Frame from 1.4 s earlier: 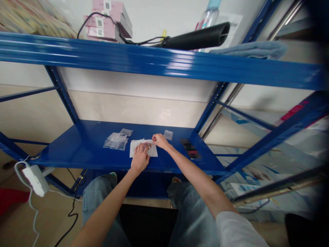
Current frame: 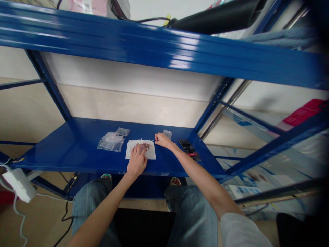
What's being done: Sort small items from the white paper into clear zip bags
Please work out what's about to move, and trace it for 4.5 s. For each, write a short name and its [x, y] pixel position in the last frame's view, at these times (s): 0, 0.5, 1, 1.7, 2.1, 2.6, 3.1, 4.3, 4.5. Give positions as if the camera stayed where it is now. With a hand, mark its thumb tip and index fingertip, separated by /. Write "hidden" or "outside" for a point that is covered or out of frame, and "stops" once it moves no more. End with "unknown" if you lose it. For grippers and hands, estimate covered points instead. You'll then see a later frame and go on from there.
clear zip bag: hidden hidden hidden [109, 141] [107, 143] [143, 195] [140, 229] [141, 232] [143, 223]
left hand: [144, 156]/[147, 149] [144, 157]/[147, 149] [141, 155]/[146, 150] [109, 137]/[109, 135] [106, 138]/[105, 137] [138, 195]/[141, 194] [141, 226]/[138, 233] [142, 224]/[145, 224] [142, 222]/[146, 220]
right hand: [157, 142]/[156, 141] [148, 144]/[147, 144] [144, 145]/[143, 147] [157, 172]/[153, 170] [163, 197]/[159, 199] [154, 222]/[148, 211] [145, 234]/[138, 232] [143, 242]/[141, 244] [147, 233]/[144, 238]

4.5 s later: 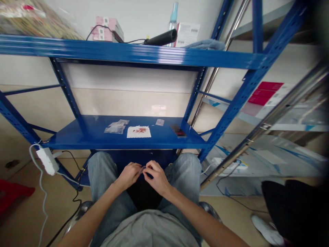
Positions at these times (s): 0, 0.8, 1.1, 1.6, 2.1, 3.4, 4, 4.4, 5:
clear zip bag: [143, 169] hidden hidden [130, 154] [126, 151] stops
left hand: [142, 170]/[145, 172] [142, 181]/[148, 178] [143, 179]/[149, 174] [132, 153]/[134, 153] [130, 148]/[131, 148] stops
right hand: [145, 172]/[144, 175] [145, 186]/[139, 186] [146, 184]/[139, 184] [138, 141]/[134, 142] [139, 131]/[139, 131] [135, 131]/[134, 133] [136, 132]/[136, 132] [136, 132]/[136, 133] [128, 135]/[129, 136]

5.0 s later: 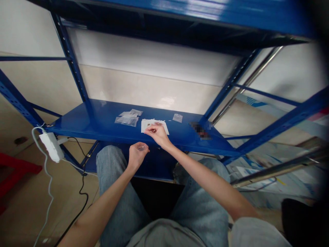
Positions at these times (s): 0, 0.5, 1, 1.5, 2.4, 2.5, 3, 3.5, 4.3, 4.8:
clear zip bag: [141, 149] [143, 156] [143, 153] [142, 156] [160, 182] [162, 185] [166, 175] [171, 172] [168, 176] [168, 178]
left hand: [148, 148]/[148, 147] [148, 143]/[148, 143] [142, 139]/[142, 139] [150, 146]/[148, 147] [172, 178]/[170, 175] [173, 180]/[171, 175] [176, 183]/[174, 177] [169, 166]/[168, 166] [167, 166]/[164, 167] [167, 165]/[164, 167]
right hand: [144, 131]/[144, 132] [154, 119]/[154, 121] [149, 124]/[148, 123] [147, 120]/[147, 122] [168, 171]/[163, 168] [168, 171]/[164, 169] [172, 167]/[170, 164] [179, 162]/[179, 167] [170, 168]/[167, 172] [169, 166]/[166, 171]

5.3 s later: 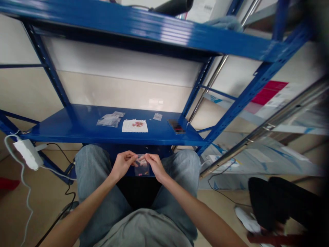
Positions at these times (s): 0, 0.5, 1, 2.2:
clear zip bag: [142, 165] [157, 153] hidden [159, 128]
left hand: [140, 156]/[138, 158] [140, 156]/[139, 159] [141, 156]/[140, 160] [126, 151]/[127, 147]
right hand: [146, 152]/[140, 160] [162, 142]/[158, 146] unknown

